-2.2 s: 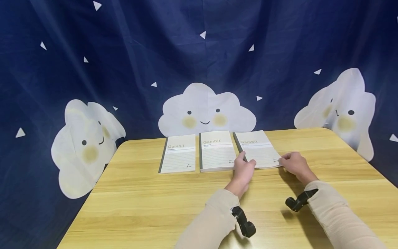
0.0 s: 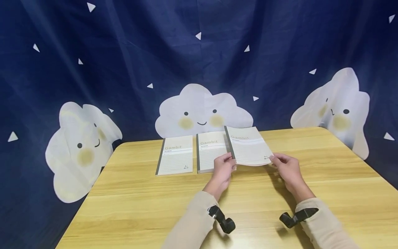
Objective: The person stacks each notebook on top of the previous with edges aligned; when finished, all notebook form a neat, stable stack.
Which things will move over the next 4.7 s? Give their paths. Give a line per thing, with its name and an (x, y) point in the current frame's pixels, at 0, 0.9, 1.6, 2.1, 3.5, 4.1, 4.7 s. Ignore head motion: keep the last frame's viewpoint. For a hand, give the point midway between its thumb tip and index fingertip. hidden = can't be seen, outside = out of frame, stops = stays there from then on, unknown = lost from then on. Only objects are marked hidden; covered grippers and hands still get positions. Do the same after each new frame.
white notebook with grey spine: (248, 145) (223, 146) (215, 148) stops
left hand: (235, 158) (206, 161) (197, 163) (197, 163) (197, 164) (198, 165) (175, 158)
right hand: (272, 156) (242, 157) (232, 159) (231, 159) (232, 160) (236, 157) (217, 154)

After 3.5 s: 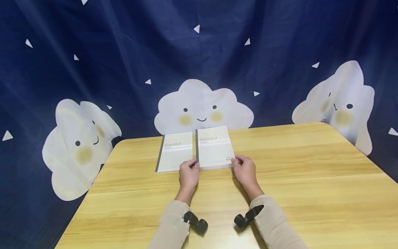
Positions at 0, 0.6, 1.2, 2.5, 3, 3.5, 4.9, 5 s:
left hand: (197, 162) (197, 162) (174, 156) (158, 163) (153, 163) (151, 162) (154, 162) (156, 162)
right hand: (233, 157) (236, 155) (217, 152) (183, 156) (184, 157) (184, 159) (188, 156) (189, 155)

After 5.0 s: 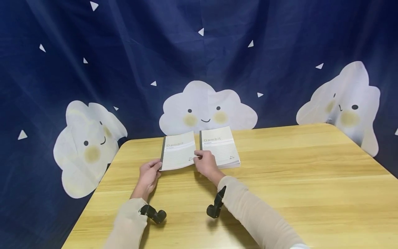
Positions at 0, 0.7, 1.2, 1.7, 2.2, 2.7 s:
white notebook with grey spine: (178, 151) (200, 145) (216, 145) stops
left hand: (160, 162) (183, 156) (198, 157) stops
right hand: (193, 155) (216, 151) (232, 153) (234, 154) stops

